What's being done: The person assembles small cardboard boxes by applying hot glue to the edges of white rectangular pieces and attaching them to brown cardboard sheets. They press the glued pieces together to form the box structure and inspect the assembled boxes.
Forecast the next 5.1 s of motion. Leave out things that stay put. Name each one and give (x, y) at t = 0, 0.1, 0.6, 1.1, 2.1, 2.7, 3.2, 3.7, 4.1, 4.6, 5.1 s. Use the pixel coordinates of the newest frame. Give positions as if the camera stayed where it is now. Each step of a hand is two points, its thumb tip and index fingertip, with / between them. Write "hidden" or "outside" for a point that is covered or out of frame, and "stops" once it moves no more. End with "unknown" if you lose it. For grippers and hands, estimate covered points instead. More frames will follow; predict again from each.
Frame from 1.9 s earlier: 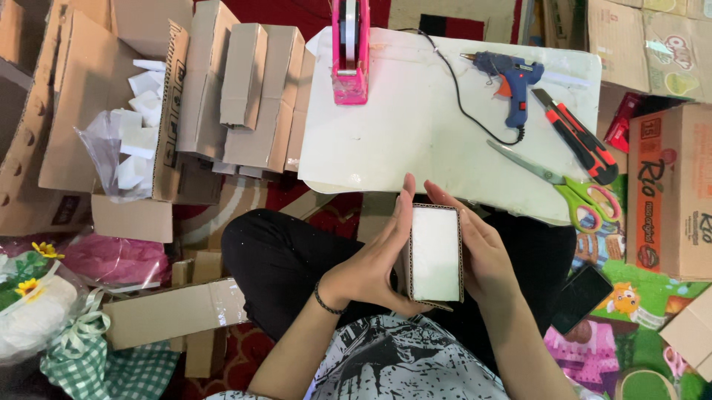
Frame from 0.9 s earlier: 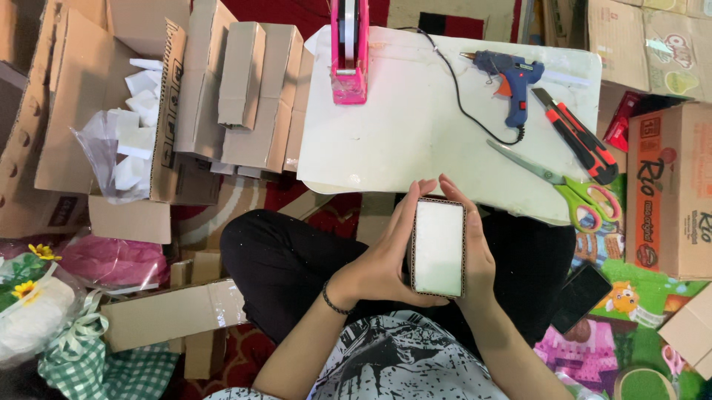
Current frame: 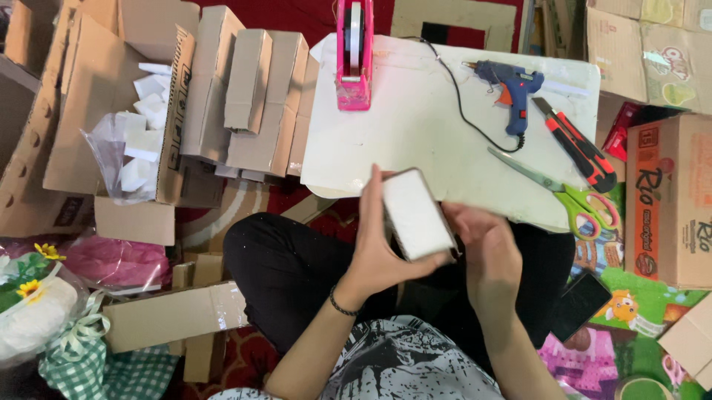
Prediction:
folded cardboard box with white foam end: (421, 224) (413, 224) (407, 227) (404, 228) (407, 243) (415, 227) (427, 221) (411, 229) (413, 225) (424, 219) (434, 235)
left hand: (443, 267)/(375, 166) (438, 253)/(360, 170) (434, 249)/(353, 179) (410, 225)/(351, 170) (420, 211)/(373, 141) (430, 241)/(391, 145) (445, 268)/(408, 148) (415, 274)/(382, 147) (420, 289)/(390, 150) (440, 254)/(383, 185) (395, 227)/(391, 197)
right hand: (488, 231)/(463, 213) (452, 252)/(449, 226) (414, 247)/(428, 212) (400, 235)/(418, 201) (398, 261)/(421, 187) (404, 260)/(432, 190) (408, 256)/(453, 202) (416, 253)/(446, 212) (420, 254)/(432, 243) (436, 232)/(458, 223) (435, 209)/(458, 204)

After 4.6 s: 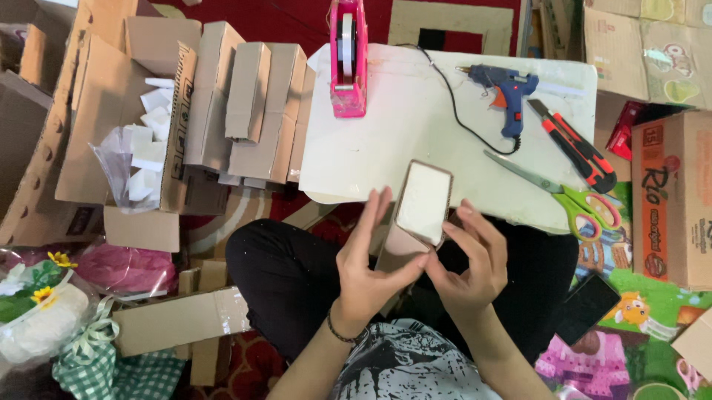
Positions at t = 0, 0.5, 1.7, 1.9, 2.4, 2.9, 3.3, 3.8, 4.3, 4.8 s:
folded cardboard box with white foam end: (414, 222) (428, 238) (326, 189) (333, 204) (336, 209) stops
blue hot glue gun: (507, 88) (507, 88) (547, 104) (530, 139) (483, 179) (479, 182) (482, 180) (484, 176) stops
left hand: (430, 257)/(372, 189) (390, 231)/(386, 202) (370, 163)/(404, 169) (392, 163)/(392, 159) (391, 173)/(386, 174) stops
right hand: (427, 235)/(447, 226) (427, 213)/(448, 207) (527, 136)/(530, 115) (524, 164)/(513, 153) (491, 190)/(488, 199) (486, 196)/(500, 205) (488, 192)/(502, 203) (490, 188)/(506, 198) (492, 184)/(512, 194) (491, 188)/(513, 196)

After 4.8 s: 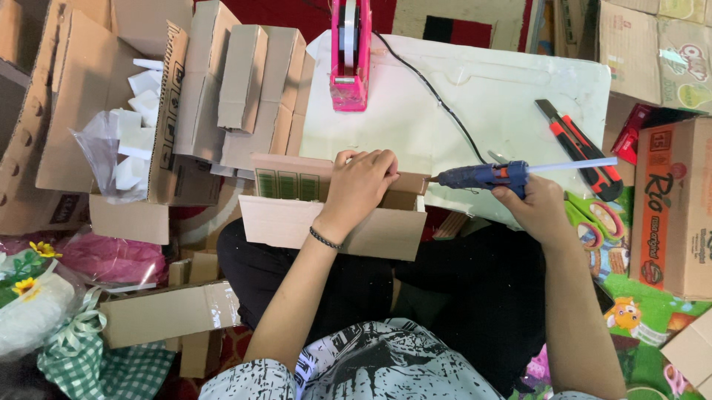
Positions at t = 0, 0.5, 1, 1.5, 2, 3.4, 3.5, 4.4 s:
folded cardboard box with white foam end: (333, 209) (332, 209) (333, 209) (332, 208) (332, 208) (331, 210) (331, 210) (398, 223)
blue hot glue gun: (489, 177) (485, 185) (485, 185) (490, 177) (492, 183) (520, 118) (518, 119) (511, 76)
left hand: (393, 178)/(389, 175) (394, 178)/(389, 175) (393, 179)/(390, 175) (393, 178)/(391, 176) (392, 180)/(390, 176) (392, 176)/(387, 177) (392, 176)/(386, 178) (380, 187)/(391, 173)
right hand: (494, 191)/(516, 199) (490, 200)/(512, 204) (491, 198)/(516, 206) (490, 189)/(512, 201) (491, 198)/(508, 204) (524, 164)/(525, 130) (525, 162)/(526, 134) (510, 112)/(533, 99)

